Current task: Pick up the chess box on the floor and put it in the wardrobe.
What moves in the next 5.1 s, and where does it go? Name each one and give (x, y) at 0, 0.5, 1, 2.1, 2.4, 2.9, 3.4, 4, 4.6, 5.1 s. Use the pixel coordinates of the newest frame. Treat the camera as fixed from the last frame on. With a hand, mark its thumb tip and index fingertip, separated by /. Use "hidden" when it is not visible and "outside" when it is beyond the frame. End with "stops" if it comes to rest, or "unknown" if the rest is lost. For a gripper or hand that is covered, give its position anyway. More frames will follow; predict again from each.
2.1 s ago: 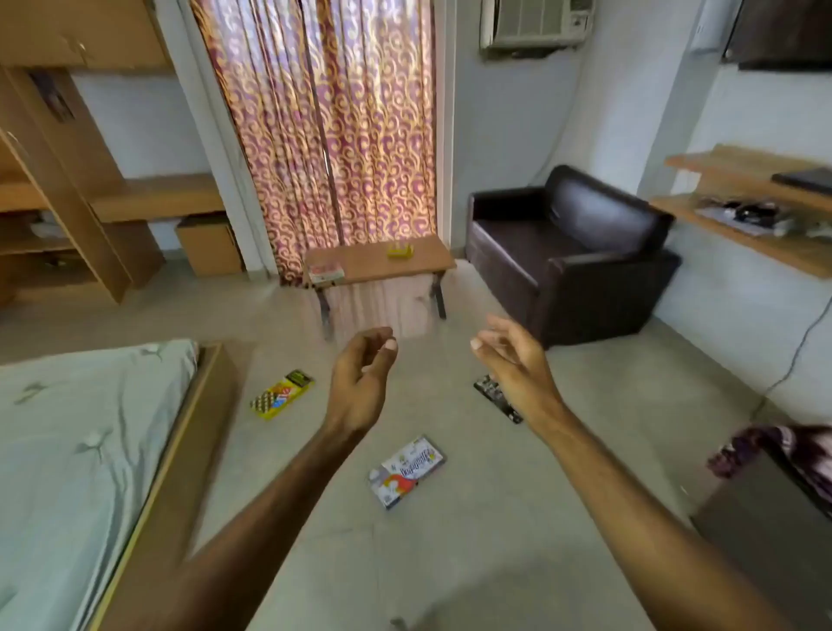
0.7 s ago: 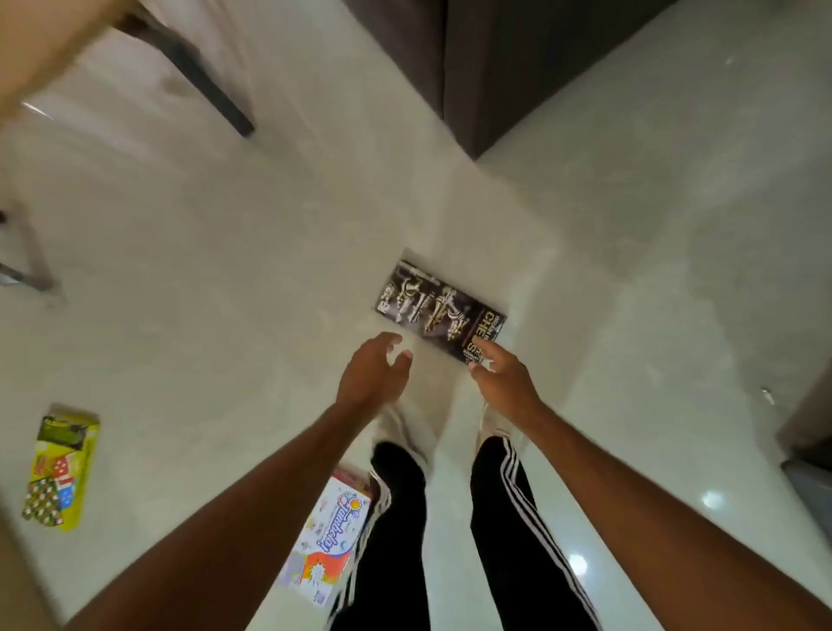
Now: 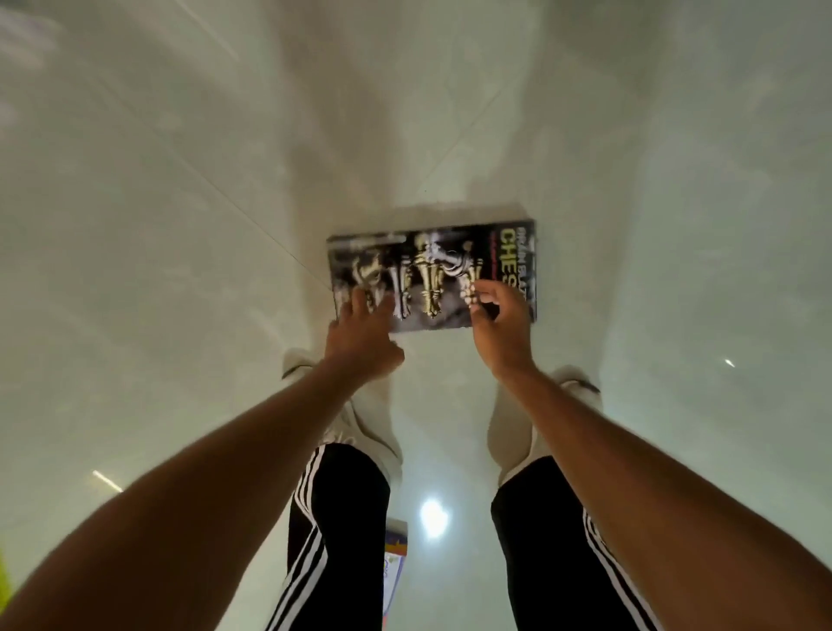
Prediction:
black chess box: (432, 277) (433, 303) (312, 327) hidden hidden hidden hidden hidden outside outside
left hand: (392, 352)/(392, 302) (401, 327)/(387, 292) (175, 494)/(190, 392) unknown
right hand: (476, 311)/(472, 293) (458, 338)/(461, 324) (373, 388)/(382, 285) unknown

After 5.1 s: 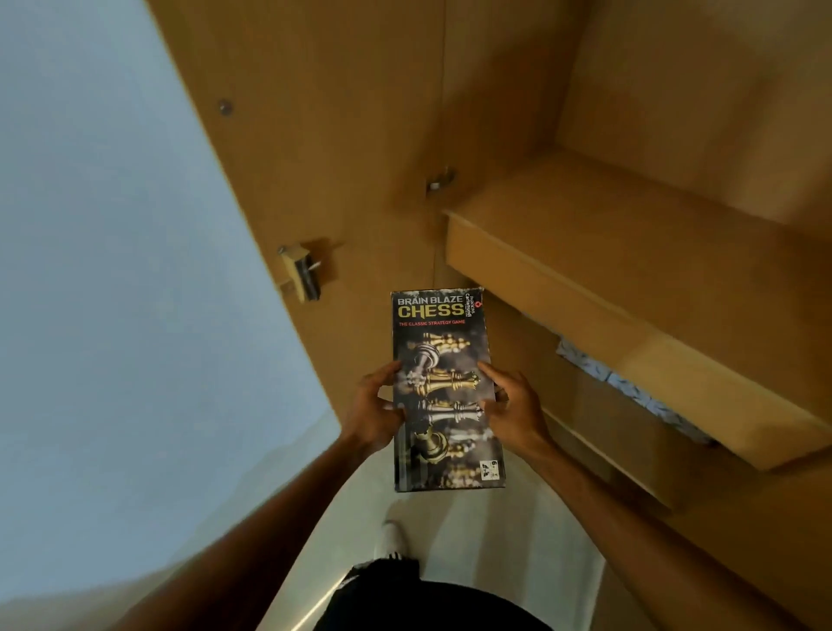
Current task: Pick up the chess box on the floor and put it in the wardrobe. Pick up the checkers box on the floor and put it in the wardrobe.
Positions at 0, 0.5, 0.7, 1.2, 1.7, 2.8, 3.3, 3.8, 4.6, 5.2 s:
black chess box: (445, 388) (508, 226) (522, 206) (531, 174) (526, 164) hidden hidden hidden hidden hidden
left hand: (414, 412)/(404, 366) (486, 233)/(490, 204) (510, 212)/(503, 195) (495, 202)/(497, 186) (486, 198)/(493, 183) outside outside unknown
right hand: (488, 405)/(481, 362) (541, 246)/(540, 219) (546, 221)/(544, 205) (538, 204)/(534, 198) (520, 209)/(512, 194) (275, 586)/(255, 598) outside unknown

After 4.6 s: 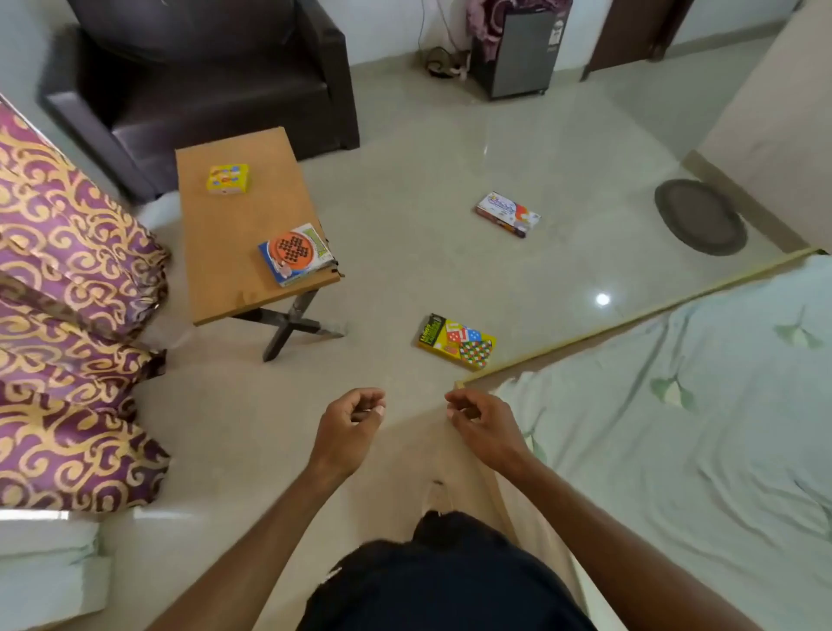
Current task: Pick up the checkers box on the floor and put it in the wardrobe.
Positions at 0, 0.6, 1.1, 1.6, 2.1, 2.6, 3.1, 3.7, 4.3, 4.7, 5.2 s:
white Tambola game box: (507, 215) (507, 215) (507, 215) (507, 215) (507, 215) (509, 216) (528, 173) (503, 87) (424, 131) (390, 189) (334, 327)
left hand: (380, 410)/(384, 397) (357, 164)/(359, 158) (427, 77)/(431, 75) (501, 59)/(505, 60) (520, 140)/(521, 145) (505, 197)/(511, 202) (524, 149)/(532, 153) (510, 50)/(524, 57) (447, 96)/(456, 102) (420, 154)/(426, 166) (373, 283)/(375, 311)
right hand: (452, 413)/(446, 400) (402, 166)/(396, 162) (460, 93)/(458, 91) (525, 73)/(525, 75) (509, 158)/(512, 162) (497, 205)/(506, 212) (512, 163)/(525, 168) (485, 72)/(500, 77) (405, 110)/(414, 117) (368, 164)/(373, 173) (309, 295)/(308, 315)

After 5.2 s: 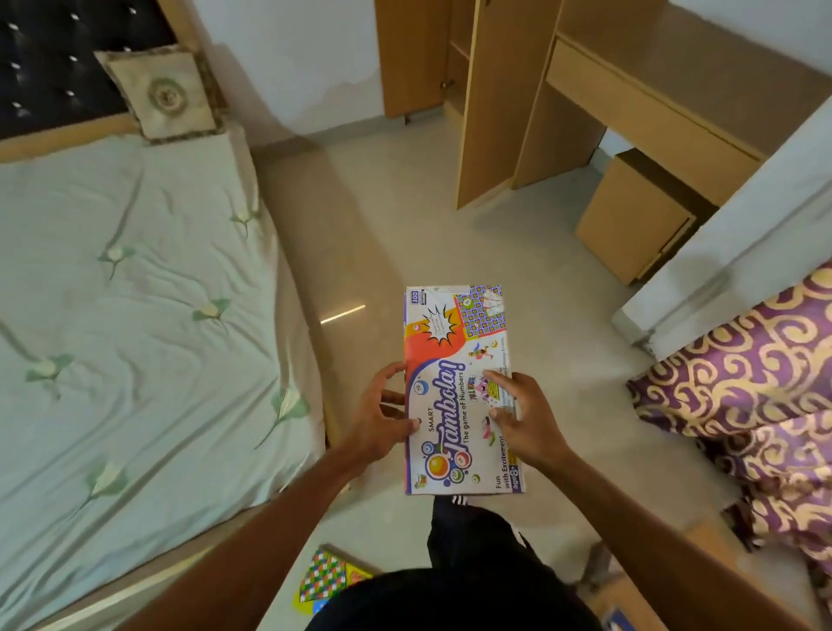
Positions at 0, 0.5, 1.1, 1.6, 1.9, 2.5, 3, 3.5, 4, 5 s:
white Tambola game box: (462, 388) (420, 180) (375, 48) outside outside outside outside outside outside outside
left hand: (420, 424)/(408, 370) (395, 223)/(386, 187) (360, 81)/(357, 63) (365, 10)/outside outside outside outside outside outside outside
right hand: (498, 409)/(487, 374) (449, 206)/(439, 186) (400, 81)/(395, 67) (398, 11)/(395, 1) outside outside outside outside outside outside

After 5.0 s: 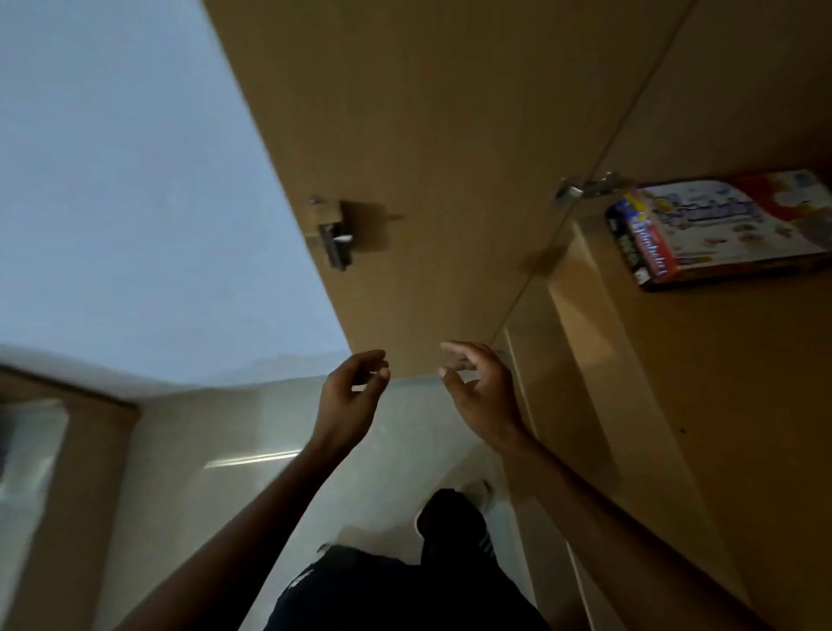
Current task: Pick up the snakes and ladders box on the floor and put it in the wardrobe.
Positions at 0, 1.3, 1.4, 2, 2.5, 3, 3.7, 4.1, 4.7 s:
left hand: (385, 373)/(387, 357) outside unknown
right hand: (444, 369)/(443, 346) outside unknown

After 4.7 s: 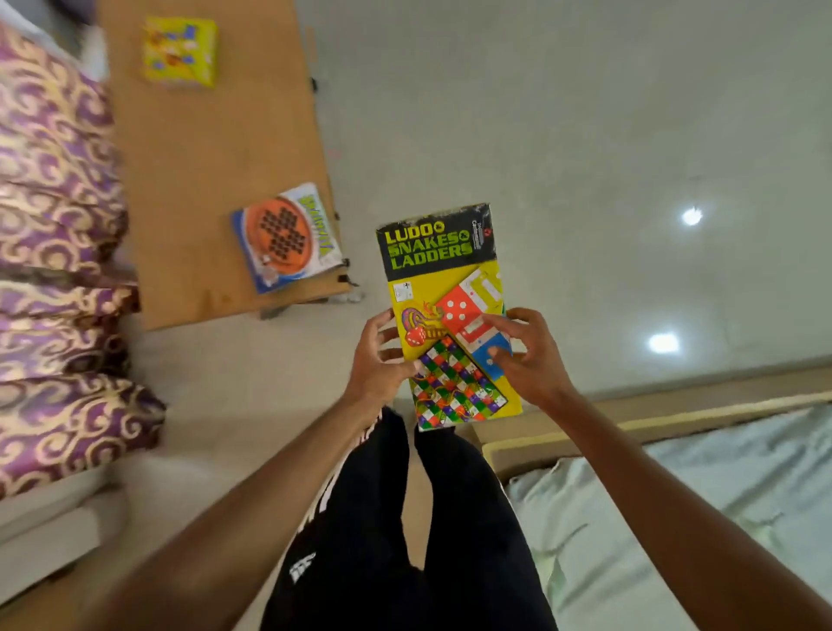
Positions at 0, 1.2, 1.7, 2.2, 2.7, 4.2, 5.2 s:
yellow Ludo snakes and ladders box: (449, 316) outside outside outside outside outside hidden
left hand: (423, 368)/(396, 316) outside outside outside outside outside outside
right hand: (498, 350)/(489, 318) outside outside outside outside outside outside

